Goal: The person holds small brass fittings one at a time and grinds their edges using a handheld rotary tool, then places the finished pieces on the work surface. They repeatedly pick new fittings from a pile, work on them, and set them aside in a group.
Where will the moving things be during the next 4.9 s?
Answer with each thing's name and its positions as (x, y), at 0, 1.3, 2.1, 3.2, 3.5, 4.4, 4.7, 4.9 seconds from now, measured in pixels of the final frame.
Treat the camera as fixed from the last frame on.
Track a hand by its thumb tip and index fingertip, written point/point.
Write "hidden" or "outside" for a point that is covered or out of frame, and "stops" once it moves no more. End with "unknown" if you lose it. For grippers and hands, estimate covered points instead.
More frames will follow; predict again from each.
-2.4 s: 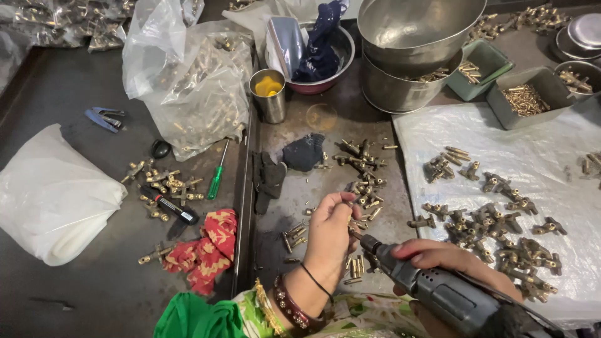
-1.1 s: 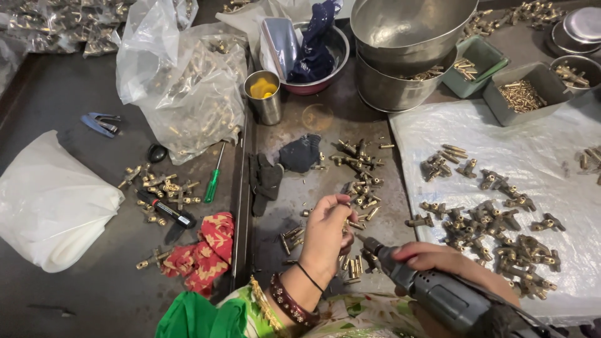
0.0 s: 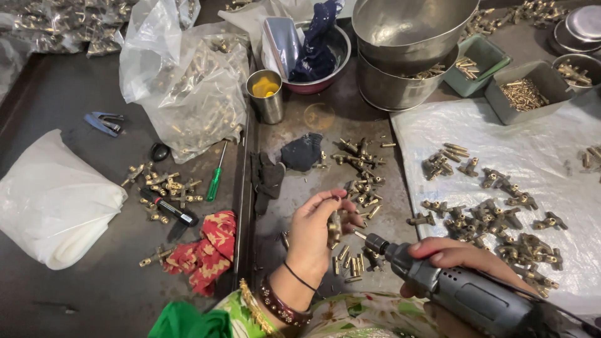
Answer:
grey handheld rotary tool: (467, 295) (469, 290) (449, 306) (478, 281) (469, 280) (475, 272) (475, 255) (471, 257)
small brass valve fitting: (334, 229) (349, 238) (349, 236) hidden hidden (447, 190) stops
small brass valve fitting: hidden hidden hidden hidden hidden (314, 202) (320, 215) (323, 221)
left hand: (335, 201)/(343, 195) (347, 217)/(355, 206) (350, 220)/(357, 207) (343, 195)/(324, 163) (336, 218)/(315, 214) (323, 207)/(333, 200) (318, 191)/(329, 202) (321, 193)/(333, 194)
right hand: (428, 300)/(436, 260) (433, 295)/(430, 266) (444, 316)/(418, 299) (448, 297)/(449, 262) (450, 297)/(448, 264) (455, 286)/(450, 255) (441, 277)/(443, 236) (432, 286)/(439, 231)

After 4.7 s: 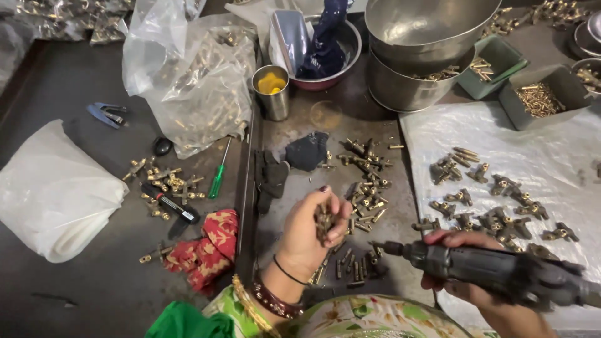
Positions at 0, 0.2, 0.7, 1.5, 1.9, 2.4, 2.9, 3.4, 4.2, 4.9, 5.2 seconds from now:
grey handheld rotary tool: (484, 269) (482, 275) (455, 286) (443, 291) (437, 292) (449, 285) (451, 302) (477, 293) (463, 298) (445, 296) (446, 295)
small brass valve fitting: (324, 222) (327, 227) (334, 228) (334, 230) (335, 232) (330, 230) (337, 235) (308, 211) hidden hidden hidden
left hand: (323, 196)/(333, 208) (326, 198)/(338, 200) (331, 212)/(337, 203) (331, 215)/(333, 205) (329, 215)/(334, 205) (327, 208)/(332, 204) (336, 217)/(338, 201) (322, 201)/(321, 167) (317, 197)/(324, 192) (337, 217)/(343, 203) (339, 218)/(345, 205)
right hand: (447, 289)/(450, 246) (439, 303)/(448, 246) (412, 302)/(414, 256) (396, 294)/(403, 253) (389, 297)/(393, 255) (412, 297)/(414, 253) (406, 308)/(414, 268) (442, 301)/(459, 263) (421, 299)/(437, 266) (406, 302)/(411, 262) (403, 298)/(409, 258)

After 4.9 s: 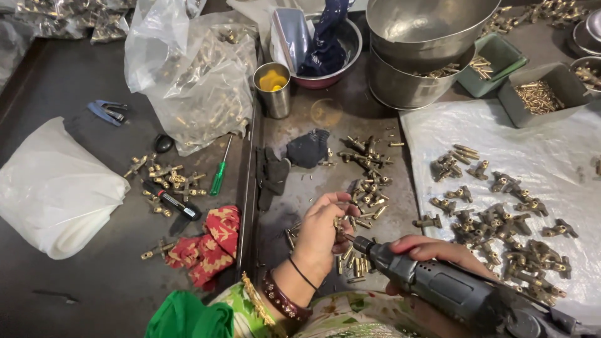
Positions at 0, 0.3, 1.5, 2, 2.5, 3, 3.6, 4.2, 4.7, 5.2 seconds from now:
grey handheld rotary tool: (449, 289) (451, 289) (454, 269) (463, 272) (481, 278) (479, 277) (474, 288) (464, 293) (459, 305) (449, 317)
small brass valve fitting: (340, 227) (342, 229) (339, 228) (335, 226) (334, 215) hidden hidden hidden hidden hidden
left hand: (341, 213)/(346, 199) (342, 214)/(349, 201) (335, 209)/(339, 195) (331, 206)/(334, 194) (341, 208)/(340, 184) (321, 206)/(333, 181) (330, 219)/(329, 233) (336, 216)/(342, 205) (341, 221)/(348, 210) (343, 226)/(352, 216)
right hand: (410, 296)/(415, 256) (407, 292)/(413, 253) (413, 288)/(424, 240) (416, 291)/(429, 245) (430, 286)/(448, 245) (428, 288)/(444, 247) (437, 280)/(449, 236) (427, 301)/(435, 257) (421, 301)/(420, 267) (435, 314)/(414, 296)

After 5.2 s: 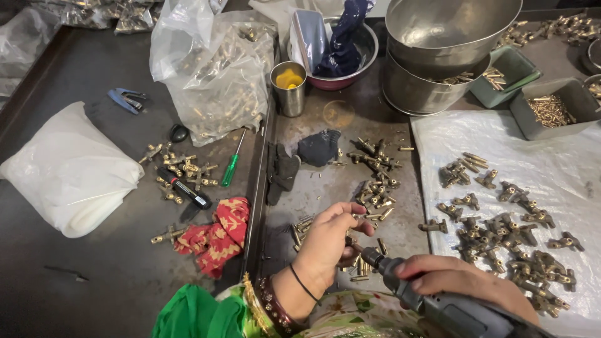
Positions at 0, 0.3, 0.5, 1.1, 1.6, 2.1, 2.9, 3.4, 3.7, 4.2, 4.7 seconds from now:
grey handheld rotary tool: (455, 312) (462, 307) (466, 305) (463, 308) (463, 304) (447, 296) (499, 285) (475, 278) (473, 282) (471, 288) (455, 308)
small brass valve fitting: (350, 238) (347, 236) (347, 232) (367, 173) hidden hidden hidden hidden hidden hidden hidden
small brass valve fitting: hidden hidden hidden hidden hidden hidden (338, 223) (347, 225) (346, 227) (343, 231) (345, 235)
left hand: (353, 221)/(361, 212) (348, 218)/(356, 210) (345, 210)/(352, 208) (379, 180)/(375, 159) (348, 206)/(356, 199) (297, 216)/(292, 206) (335, 193)/(346, 204) (344, 208)/(354, 202) (344, 206)/(355, 203) (342, 213)/(347, 207) (346, 217)/(347, 213)
right hand: (441, 309)/(422, 290) (434, 309)/(425, 280) (443, 302)/(432, 274) (460, 311)/(437, 280) (455, 298)/(436, 272) (418, 297)/(419, 267) (462, 298)/(465, 249) (426, 291)/(440, 248) (421, 297)/(434, 251) (422, 300)/(432, 253) (436, 311)/(424, 285)

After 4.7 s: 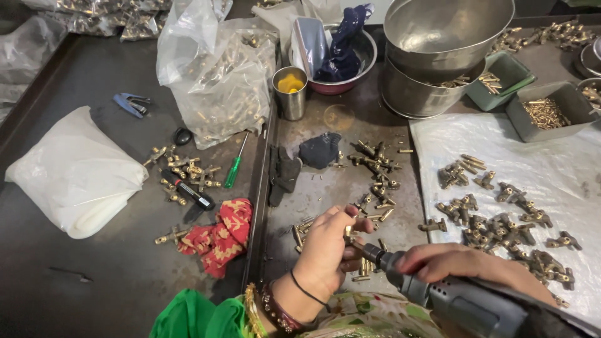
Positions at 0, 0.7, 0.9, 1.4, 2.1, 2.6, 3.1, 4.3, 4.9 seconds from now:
grey handheld rotary tool: (460, 302) (457, 306) (457, 307) (455, 307) (482, 292) (486, 295) (484, 302) (474, 279) (446, 311)
left hand: (350, 217)/(351, 213) (353, 220)/(357, 212) (355, 221)/(360, 213) (355, 218)/(360, 210) (342, 216)/(346, 205) (341, 210)/(340, 189) (348, 215)/(354, 204) (342, 213)/(344, 201) (357, 201)/(352, 175)
right hand: (442, 305)/(430, 281) (448, 301)/(425, 283) (449, 300)/(426, 284) (449, 303)/(421, 288) (443, 291)/(442, 259) (441, 301)/(448, 259) (443, 305)/(450, 268) (430, 295)/(438, 251) (414, 314)/(411, 276)

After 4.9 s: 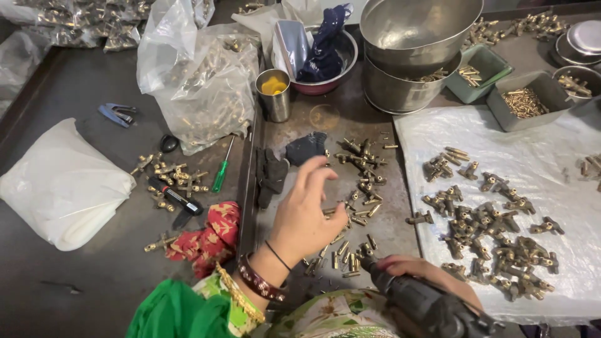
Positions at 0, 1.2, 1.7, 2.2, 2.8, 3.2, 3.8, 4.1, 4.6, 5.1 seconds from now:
grey handheld rotary tool: (427, 304) (427, 296) (450, 270) (447, 271) (451, 260) (448, 260) (433, 279) (434, 275) (448, 280) (443, 280)
small brass valve fitting: hidden (329, 195) (336, 221) (341, 221) (339, 219) (343, 221) (346, 224) (347, 220) (339, 224) (339, 227)
left hand: (335, 201)/(328, 176) (343, 201)/(349, 195) (338, 201)/(347, 197) (340, 205)/(347, 195) (334, 202)/(341, 195) (336, 204)/(341, 194) (342, 207)/(349, 199) (343, 207)/(348, 199) (337, 209)/(343, 200) (336, 212)/(340, 203)
right hand: (397, 309)/(392, 272) (394, 299)/(392, 266) (406, 282)/(417, 239) (404, 283)/(417, 240) (410, 278)/(419, 231) (402, 276)/(419, 232) (405, 289)/(401, 249) (403, 279)/(401, 242) (412, 288)/(416, 248) (411, 294)/(411, 249)

